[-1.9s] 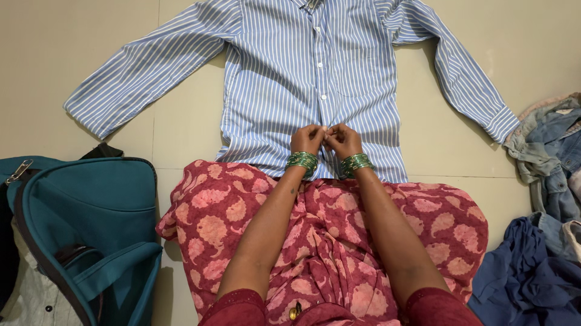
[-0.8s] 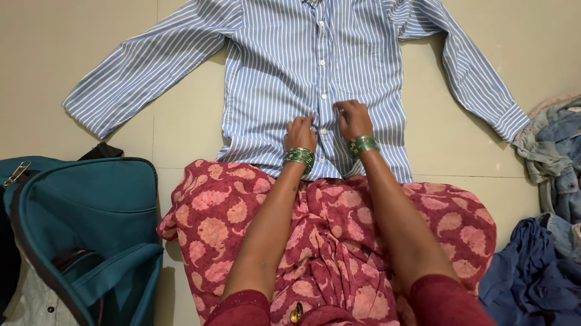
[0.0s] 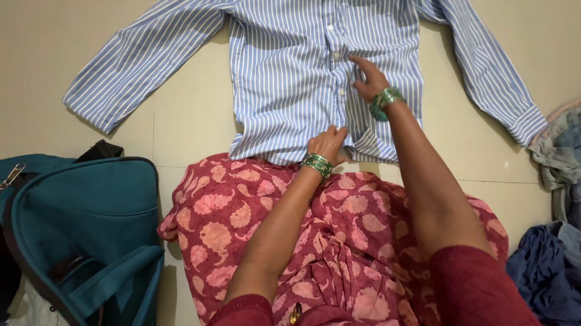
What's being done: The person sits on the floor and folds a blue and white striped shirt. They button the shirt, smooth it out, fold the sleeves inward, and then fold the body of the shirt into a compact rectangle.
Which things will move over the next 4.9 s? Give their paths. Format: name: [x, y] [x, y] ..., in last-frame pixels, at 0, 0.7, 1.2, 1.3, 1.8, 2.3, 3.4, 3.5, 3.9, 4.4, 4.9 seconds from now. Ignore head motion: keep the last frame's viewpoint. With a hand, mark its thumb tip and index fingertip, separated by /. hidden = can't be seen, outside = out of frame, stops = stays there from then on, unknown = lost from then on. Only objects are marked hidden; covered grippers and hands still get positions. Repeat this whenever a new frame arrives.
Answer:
left hand: [343, 157]/[342, 136] [325, 145]/[327, 138] [328, 152]/[325, 150] [327, 162]/[324, 160] [329, 164]/[331, 156] [330, 157]/[330, 147] [340, 152]/[338, 151] [341, 152]/[339, 151] [338, 151]/[338, 149] [336, 148]/[333, 144] [336, 146]/[333, 141]
right hand: [356, 85]/[353, 59] [350, 141]/[347, 138] [338, 184]/[336, 182] [346, 172]/[344, 167] [350, 153]/[353, 147] [339, 160]/[347, 151] [343, 152]/[348, 147] [343, 151]/[348, 146] [343, 152]/[344, 149] [340, 154]/[343, 152] [341, 149]/[344, 143]

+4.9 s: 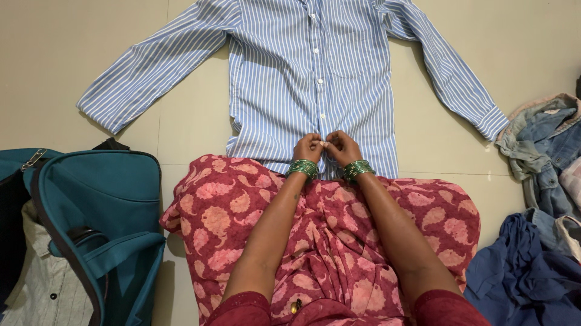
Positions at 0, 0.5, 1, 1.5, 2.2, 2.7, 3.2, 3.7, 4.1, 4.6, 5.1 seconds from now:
blue and white striped shirt: [311, 80] [314, 80] [312, 83] [309, 82] [307, 79] [308, 81] [308, 95] [310, 96] [306, 125] [304, 117] [307, 116]
left hand: [323, 143]/[320, 139] [325, 146]/[322, 137] [300, 139]/[296, 125] [238, 119]/[226, 107] [232, 136]/[217, 117] [281, 153]/[286, 130] [282, 170]/[278, 164] [273, 124]/[276, 116] [279, 166]/[274, 160] [276, 115]/[269, 91] [243, 70]/[234, 47]
right hand: [327, 144]/[330, 140] [331, 142]/[332, 141] [330, 150]/[332, 144] [324, 164]/[333, 163] [329, 162]/[332, 158] [373, 130]/[373, 121] [350, 164]/[354, 157] [361, 132]/[361, 120] [332, 164]/[331, 162] [350, 110]/[353, 91] [369, 89]/[379, 70]

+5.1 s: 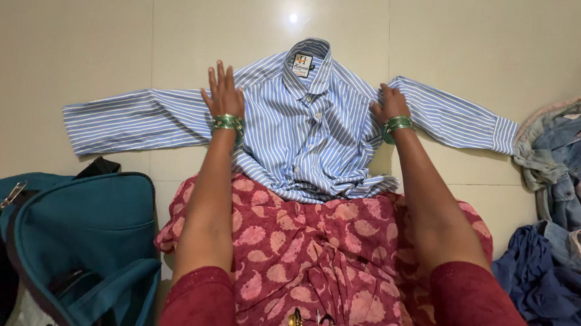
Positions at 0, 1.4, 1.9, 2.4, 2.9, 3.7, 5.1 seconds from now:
blue and white striped shirt: [309, 136] [303, 160] [299, 166] [300, 165] [302, 163] [315, 169] [320, 172]
left hand: [240, 91]/[230, 68] [217, 128]/[213, 128] [233, 180]/[231, 170] [228, 177]/[226, 172] [221, 162]/[219, 156] [186, 104]/[184, 96] [230, 158]/[247, 155]
right hand: [373, 105]/[383, 85] [387, 138]/[381, 122] [367, 188]/[364, 164] [377, 178]/[377, 170] [378, 175]/[379, 173] [489, 138]/[481, 131] [434, 149]/[413, 142]

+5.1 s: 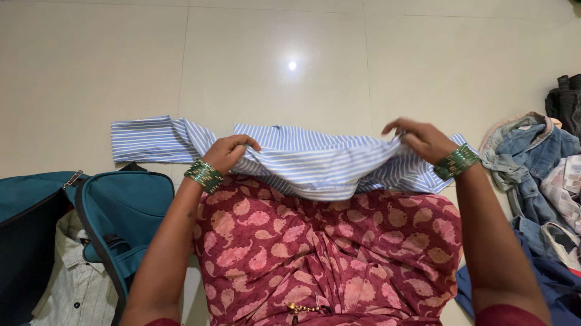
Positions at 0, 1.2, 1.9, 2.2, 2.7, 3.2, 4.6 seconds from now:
blue and white striped shirt: [313, 161] [316, 151] [314, 134] [369, 93] [403, 58] [305, 100] [306, 126]
left hand: [241, 151]/[254, 150] [241, 134]/[243, 119] [216, 76]/[214, 73] [245, 29]/[241, 26] [239, 38]/[229, 25] [228, 117]/[210, 103] [230, 192]/[212, 195]
right hand: [402, 138]/[385, 134] [417, 108]/[414, 108] [430, 81]/[428, 86] [523, 37]/[519, 38] [471, 80]/[461, 72] [260, 189]/[251, 174] [409, 142]/[413, 139]

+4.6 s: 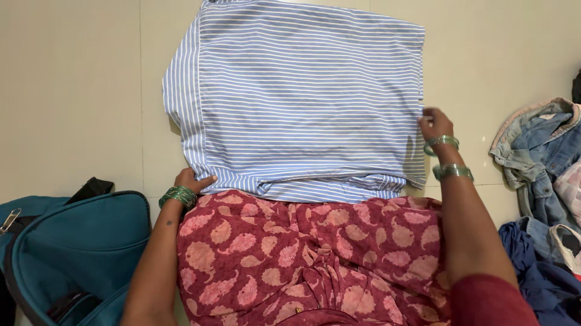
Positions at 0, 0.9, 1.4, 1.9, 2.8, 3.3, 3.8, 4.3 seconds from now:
blue and white striped shirt: [300, 101] [315, 102] [311, 98] [305, 98] [306, 88] stops
left hand: [215, 180]/[196, 184] [215, 179]/[201, 181] [157, 110]/[156, 108] [169, 82]/[168, 89] [258, 114]/[242, 88] [261, 106]/[244, 82] [260, 106]/[243, 82] [251, 104]/[235, 82]
right hand: [419, 119]/[424, 114] [445, 95]/[467, 84] [337, 129]/[342, 96] [335, 125]/[340, 100] [339, 111]/[343, 86] [322, 94]/[332, 73] [389, 112]/[406, 96] [397, 117]/[418, 101]

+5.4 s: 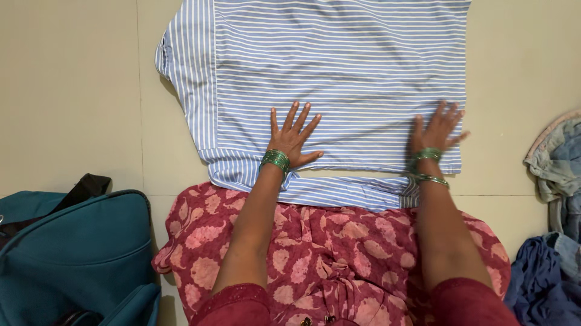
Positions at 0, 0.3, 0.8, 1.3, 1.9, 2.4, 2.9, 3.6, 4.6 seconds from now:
left hand: [324, 155]/[320, 116] [323, 155]/[317, 117] [323, 154]/[320, 113] [323, 154]/[320, 113] [306, 119]/[298, 89] [226, 91]/[202, 70] [300, 120]/[286, 91] [294, 121]/[285, 94] [291, 121]/[284, 95]
right hand: [416, 116]/[444, 100] [307, 135]/[313, 106] [422, 106]/[448, 92] [351, 115]/[364, 89] [380, 111]/[402, 90] [381, 111]/[403, 90] [381, 114]/[403, 93] [299, 138]/[305, 109] [425, 114]/[441, 91]

